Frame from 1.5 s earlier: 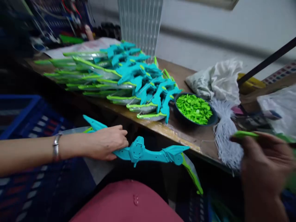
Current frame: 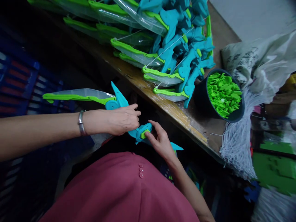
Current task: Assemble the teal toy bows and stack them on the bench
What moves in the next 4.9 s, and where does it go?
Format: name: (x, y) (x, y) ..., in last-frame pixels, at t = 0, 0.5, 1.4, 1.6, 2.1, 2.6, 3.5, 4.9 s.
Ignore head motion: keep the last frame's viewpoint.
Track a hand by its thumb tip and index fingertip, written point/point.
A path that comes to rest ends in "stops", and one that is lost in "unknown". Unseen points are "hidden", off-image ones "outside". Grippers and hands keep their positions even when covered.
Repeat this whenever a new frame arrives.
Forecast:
teal toy bow: (142, 133) (141, 128) (147, 131) (147, 128) (133, 134) (133, 134) (137, 136) (138, 137)
small green plastic cap: (145, 134) (144, 132) (151, 132) (150, 130) (130, 137) hidden hidden hidden
left hand: (128, 124)/(131, 128) (140, 136)/(137, 127) (151, 133)/(145, 128) (149, 132)/(144, 126) (132, 125)/(133, 126) (133, 127)/(138, 122) (138, 142)/(145, 131) (143, 148)/(145, 139)
right hand: (147, 132)/(147, 121) (147, 131)/(150, 121) (152, 132)/(153, 126) (151, 130)/(153, 124) (191, 122)/(185, 121) (223, 92)/(218, 101) (143, 142)/(144, 144) (144, 144)/(144, 140)

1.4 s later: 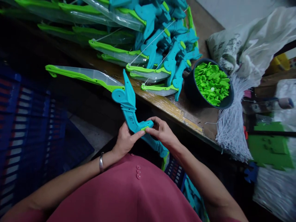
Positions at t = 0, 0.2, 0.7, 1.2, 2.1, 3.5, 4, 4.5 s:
teal toy bow: (140, 128) (140, 126) (128, 134) (127, 134) (131, 135) (132, 135) stops
small green plastic cap: (144, 129) (144, 127) (125, 137) hidden hidden hidden hidden hidden
left hand: (145, 130)/(139, 126) (143, 130)/(137, 124) (126, 125)/(127, 126) (126, 126)/(131, 121) (132, 141)/(138, 129) (138, 146)/(140, 137) (139, 146)/(138, 142) (139, 146)/(137, 145)
right hand: (145, 129)/(146, 123) (144, 127)/(146, 121) (180, 113)/(175, 114) (211, 81)/(207, 90) (137, 140)/(138, 142) (138, 142)/(138, 138) (137, 141)/(138, 141) (136, 141)/(138, 134)

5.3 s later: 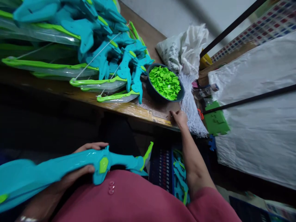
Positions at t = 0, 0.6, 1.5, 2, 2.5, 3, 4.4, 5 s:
teal toy bow: (102, 163) (95, 161) (108, 180) (89, 159) (70, 137) (101, 157) (94, 160) (112, 158)
small green plastic cap: (104, 165) (99, 155) (115, 180) hidden hidden hidden hidden hidden
white bowstring: hidden (175, 111) (119, 146) (121, 128) (178, 143) (164, 127) hidden hidden
left hand: (100, 161)/(100, 147) (91, 156)/(91, 151) (107, 186)/(113, 165) unknown
right hand: (174, 111)/(176, 113) (169, 119)/(169, 121) (127, 114)/(122, 114) (211, 104)/(205, 102) (215, 132)/(214, 132) (166, 129)/(162, 129) (160, 125)/(157, 126) unknown

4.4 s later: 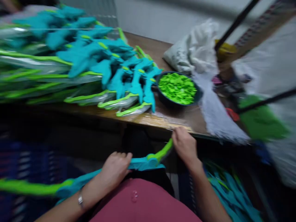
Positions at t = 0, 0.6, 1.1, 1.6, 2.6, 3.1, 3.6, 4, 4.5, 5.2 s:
teal toy bow: (118, 168) (134, 167) (121, 185) outside (46, 217) outside (116, 192) (118, 198) (104, 197) (103, 193)
white bowstring: hidden hidden (120, 138) outside outside outside (121, 163) (106, 180) (138, 169) hidden
left hand: (129, 168)/(130, 161) (59, 154)/(65, 154) outside/(31, 172) outside outside outside/(19, 216) (33, 192)/(42, 180) (51, 178)/(60, 174) (57, 166)/(65, 170) (63, 160)/(71, 170)

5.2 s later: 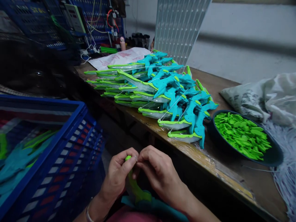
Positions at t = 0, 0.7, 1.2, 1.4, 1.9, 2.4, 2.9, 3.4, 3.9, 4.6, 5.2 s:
teal toy bow: (162, 208) (157, 207) (143, 203) (140, 209) (152, 205) (153, 206) (157, 214) outside (223, 208) outside outside
white bowstring: hidden hidden hidden (145, 167) (139, 166) (189, 204) (193, 212) (168, 179) (188, 151) outside outside
left hand: (136, 156)/(136, 167) (138, 157)/(137, 160) (144, 157)/(143, 157) (142, 157)/(142, 157) (137, 157)/(138, 160) (138, 155)/(138, 160) (140, 158)/(140, 162) (128, 147)/(129, 147) (106, 129)/(109, 130) (140, 160)/(139, 161) (142, 158)/(145, 157)
right hand: (140, 162)/(139, 167) (143, 158)/(141, 164) (143, 155)/(143, 158) (142, 156)/(141, 158) (143, 160)/(135, 158) (146, 158)/(143, 160) (144, 163)/(143, 159) (175, 165)/(171, 170) (157, 190)/(148, 191) (146, 172)/(143, 180) (150, 164)/(146, 167)

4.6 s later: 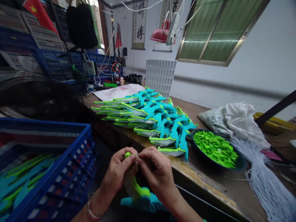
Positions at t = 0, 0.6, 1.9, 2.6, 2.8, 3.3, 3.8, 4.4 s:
teal toy bow: (164, 207) (163, 206) (161, 194) (164, 198) (165, 198) (163, 199) stops
white bowstring: (185, 191) (181, 190) (181, 183) (181, 185) (154, 170) (146, 167) (177, 185) (193, 195)
left hand: (136, 155)/(135, 158) (138, 156)/(139, 158) (138, 153)/(138, 160) (136, 154)/(135, 161) (136, 156)/(135, 160) (139, 158)/(138, 164) (138, 158)/(138, 164) (140, 160)/(139, 163)
right hand: (140, 158)/(138, 161) (142, 157)/(140, 158) (141, 155)/(138, 153) (139, 156)/(142, 165) (146, 151)/(149, 161) (141, 154)/(143, 157) (142, 162)/(138, 164) (136, 154)/(137, 158)

